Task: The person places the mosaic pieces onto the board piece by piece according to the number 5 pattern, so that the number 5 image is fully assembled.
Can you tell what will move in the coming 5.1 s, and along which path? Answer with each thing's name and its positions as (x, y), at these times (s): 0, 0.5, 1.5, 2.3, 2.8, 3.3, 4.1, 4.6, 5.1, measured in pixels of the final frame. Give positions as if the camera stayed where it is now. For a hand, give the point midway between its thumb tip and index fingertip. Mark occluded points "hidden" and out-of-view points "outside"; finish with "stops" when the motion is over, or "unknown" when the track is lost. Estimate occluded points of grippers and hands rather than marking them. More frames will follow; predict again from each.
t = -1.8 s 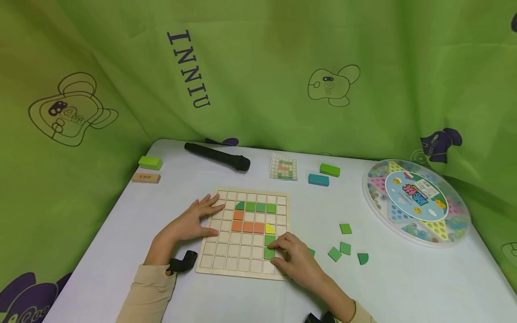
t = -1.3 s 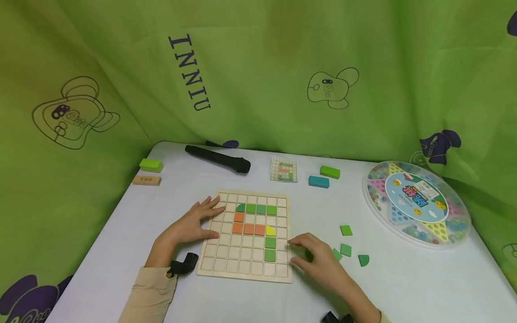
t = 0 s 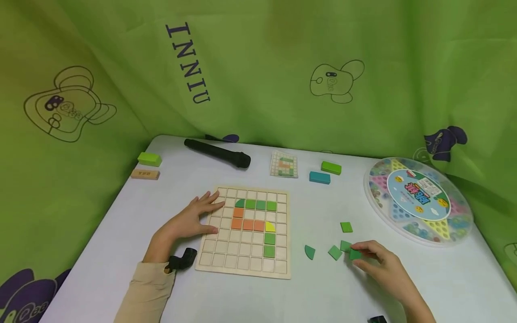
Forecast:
dark green quarter-circle tile: (355, 255) (293, 263) (268, 264) stops
green square tile: (345, 246) (345, 246) (345, 246) (345, 246) (346, 246) (337, 244) (258, 264) stops
right hand: (352, 256) (291, 264) (264, 267) (304, 250) (348, 246) (338, 247) (258, 268) (254, 267) (268, 261)

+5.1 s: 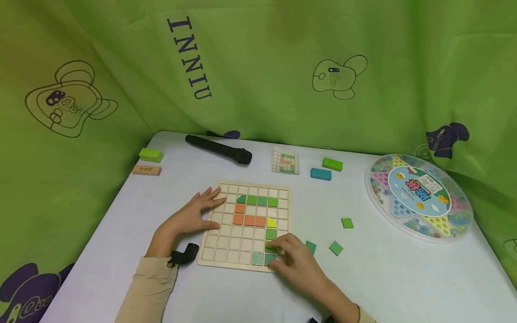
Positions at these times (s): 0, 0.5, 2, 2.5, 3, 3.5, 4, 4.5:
green square tile: (336, 248) (336, 248) (248, 257) stops
dark green quarter-circle tile: (311, 247) (311, 247) (311, 247) (311, 247) (311, 247) (311, 247) (300, 243) (249, 254)
right hand: (269, 257) (329, 244) (248, 259) (244, 260) (268, 252) (310, 250) (298, 248) (248, 256)

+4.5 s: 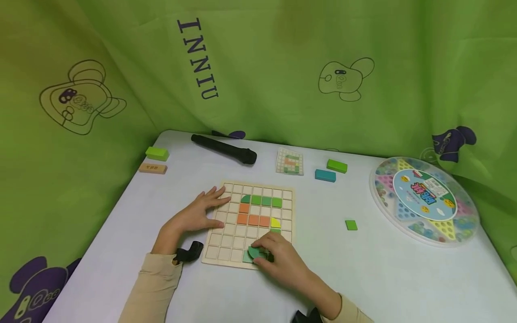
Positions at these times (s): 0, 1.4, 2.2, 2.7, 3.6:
dark green quarter-circle tile: (254, 253) (237, 255) stops
lime green square tile: (351, 225) (351, 225) (351, 225) (348, 223) (263, 240)
right hand: (252, 255) (245, 250) (346, 223) (348, 225) (258, 243)

